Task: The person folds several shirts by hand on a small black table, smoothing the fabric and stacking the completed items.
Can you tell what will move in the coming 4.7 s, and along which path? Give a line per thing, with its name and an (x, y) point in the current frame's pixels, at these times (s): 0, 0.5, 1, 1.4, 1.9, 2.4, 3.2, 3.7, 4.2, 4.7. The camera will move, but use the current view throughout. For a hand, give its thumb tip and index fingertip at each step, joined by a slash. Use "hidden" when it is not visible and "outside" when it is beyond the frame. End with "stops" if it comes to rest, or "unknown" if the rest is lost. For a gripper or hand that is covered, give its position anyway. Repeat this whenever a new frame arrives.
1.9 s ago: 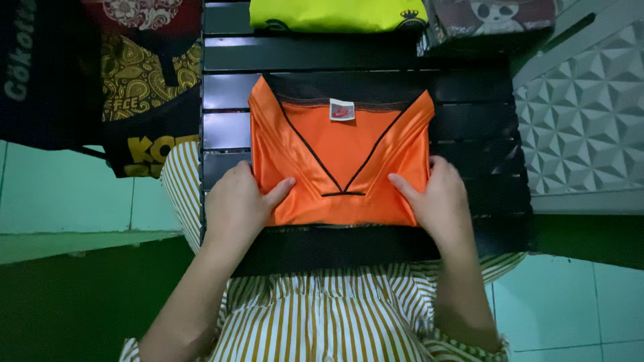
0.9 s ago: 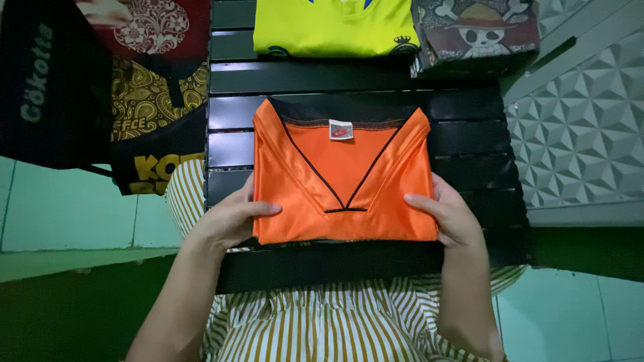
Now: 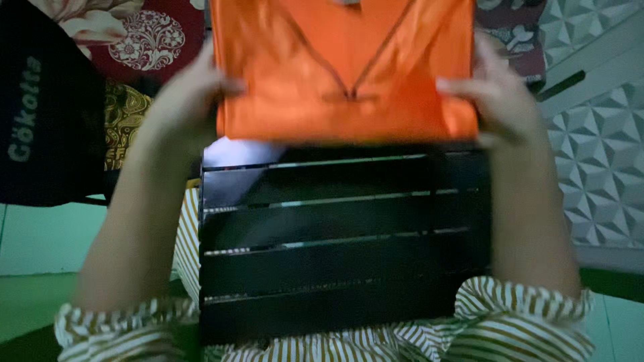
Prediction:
orange V-neck jersey: (345, 50) outside outside outside outside (314, 18) (309, 34) stops
left hand: (240, 89)/(248, 29) (255, 15)/outside (259, 23)/outside (261, 6)/outside (272, 36)/(209, 7) (314, 54)/(305, 7) (285, 111)/(246, 55) (285, 112)/(252, 53) (296, 110)/(282, 60) (296, 109)/(278, 55)
right hand: (440, 89)/(450, 29) (395, 18)/outside (395, 31)/outside (390, 29)/outside (390, 36)/outside (330, 36)/(332, 2) (377, 96)/(376, 53) (384, 92)/(388, 52) (360, 111)/(371, 59) (362, 108)/(372, 53)

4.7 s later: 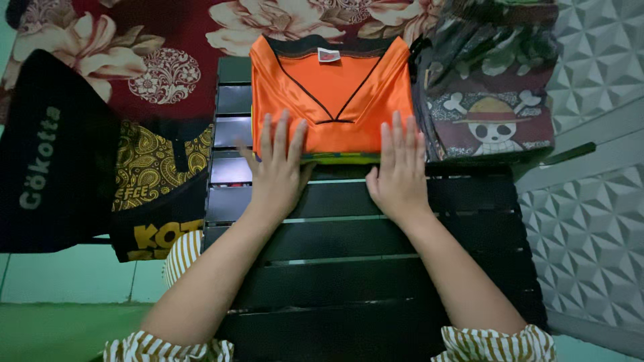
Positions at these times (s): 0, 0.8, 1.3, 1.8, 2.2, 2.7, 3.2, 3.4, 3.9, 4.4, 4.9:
black shirt with gold and white prints: (161, 191) (161, 191) (161, 191) (151, 210) (154, 207) (139, 210) (74, 228) (149, 235) (343, 245) (355, 254) (354, 255)
left hand: (313, 168)/(300, 123) (291, 186)/(273, 143) (156, 237)/(168, 228) (157, 246)/(167, 231) (173, 243)/(180, 245) (155, 207)/(166, 217) (88, 203)/(107, 169) (169, 223)/(167, 174) (267, 259)/(249, 214) (243, 244)/(248, 215) (259, 302)/(229, 295)
right hand: (375, 169)/(385, 124) (294, 202)/(285, 163) (213, 196)/(208, 165) (209, 202)/(206, 170) (211, 201)/(207, 171) (180, 222)/(181, 177) (143, 162)/(126, 129) (268, 157)/(272, 126) (462, 268)/(482, 240) (467, 295)/(506, 250) (473, 313)/(512, 274)

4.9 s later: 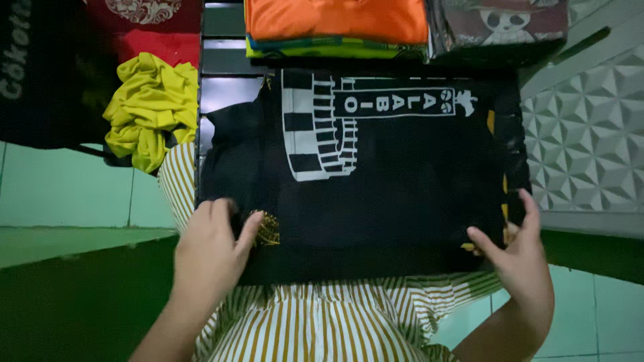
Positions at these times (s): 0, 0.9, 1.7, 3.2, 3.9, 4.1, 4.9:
left hand: (257, 215)/(225, 208) (282, 230)/(302, 204) (327, 214)/(327, 172) (251, 149)/(227, 109) (301, 184)/(273, 135) (265, 183)/(235, 142) (266, 219)/(237, 182)
right hand: (478, 226)/(527, 188) (391, 245)/(391, 219) (420, 131)/(442, 96) (280, 125)/(274, 86) (282, 124)/(275, 82) stops

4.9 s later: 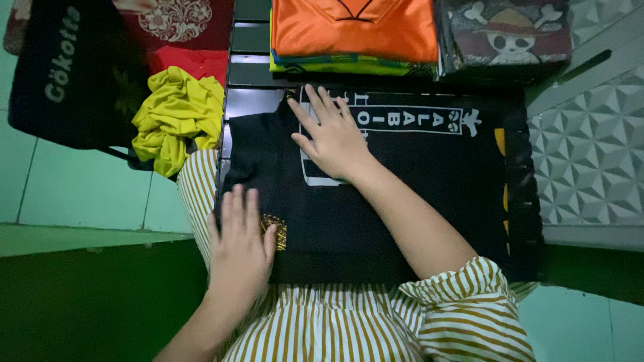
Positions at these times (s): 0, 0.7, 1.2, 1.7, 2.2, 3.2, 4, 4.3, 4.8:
black shirt with gold and white prints: (370, 169) (370, 175) (369, 173) (369, 171) (370, 172) (370, 171) (359, 175) (331, 173) (332, 182)
left hand: (274, 227)/(250, 189) (268, 210)/(237, 177) (250, 220)/(222, 197) (259, 213)/(264, 204) (235, 184)/(265, 165) (260, 174)/(271, 165) (202, 182)/(228, 158) (165, 195)/(181, 169) (257, 237)/(228, 225)
right hand: (294, 138)/(290, 99) (294, 140)/(290, 102) (294, 139)/(290, 101) (293, 138)/(289, 100) (293, 139)/(289, 100) (293, 140)/(288, 101) (279, 140)/(277, 100) (241, 144)/(237, 102) (306, 145)/(295, 114)

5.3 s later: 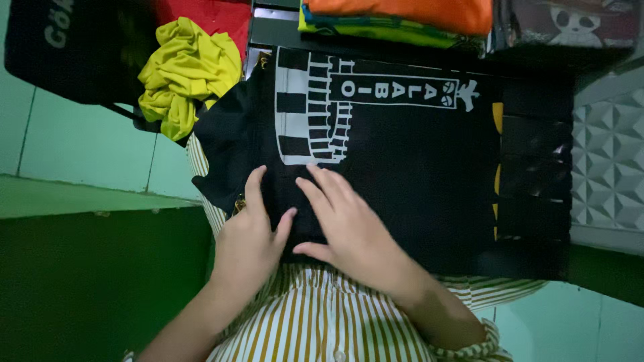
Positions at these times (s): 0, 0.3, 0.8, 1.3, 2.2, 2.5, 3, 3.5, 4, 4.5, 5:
black shirt with gold and white prints: (360, 151) (362, 151) (398, 157) (402, 156) (407, 155) (409, 155) (405, 158) (398, 156) stops
left hand: (290, 214)/(258, 170) (303, 211)/(275, 157) (324, 212)/(319, 162) (324, 214)/(314, 162) (271, 87)/(280, 61) (274, 71)/(268, 58) (278, 70)/(267, 59) (255, 45)/(252, 35) (292, 82)/(280, 69) (275, 77)/(280, 51) (316, 177)/(316, 154)
right hand: (298, 248)/(303, 178) (327, 213)/(321, 161) (592, 197)/(633, 186) (480, 190)/(488, 159) (414, 169)/(450, 122) (408, 181)/(411, 165) (424, 174)/(435, 161) (513, 95)/(519, 82) (432, 134)/(461, 88) (444, 123)/(492, 68) (436, 181)/(470, 148)

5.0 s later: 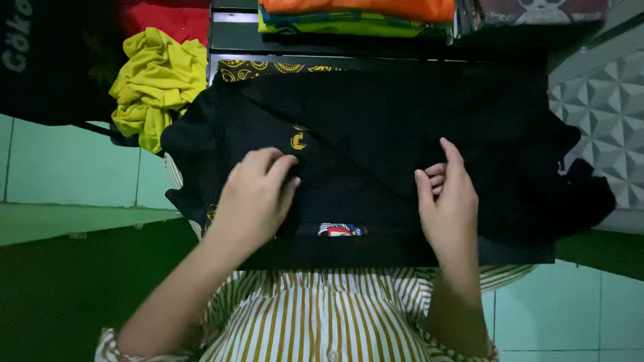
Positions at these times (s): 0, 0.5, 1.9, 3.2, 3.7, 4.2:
black shirt with gold and white prints: (374, 153) (374, 155) (372, 156) (377, 154) (327, 151) (340, 155)
left hand: (295, 181)/(292, 159) (289, 183)/(289, 151) (266, 146)/(238, 99) (237, 211)/(211, 179) (151, 216)/(84, 191) (222, 182)/(191, 138)
right hand: (416, 175)/(447, 140) (419, 187)/(447, 153) (357, 211)/(381, 167) (331, 101)/(329, 56) (244, 96)/(244, 69) (228, 108)/(204, 54)

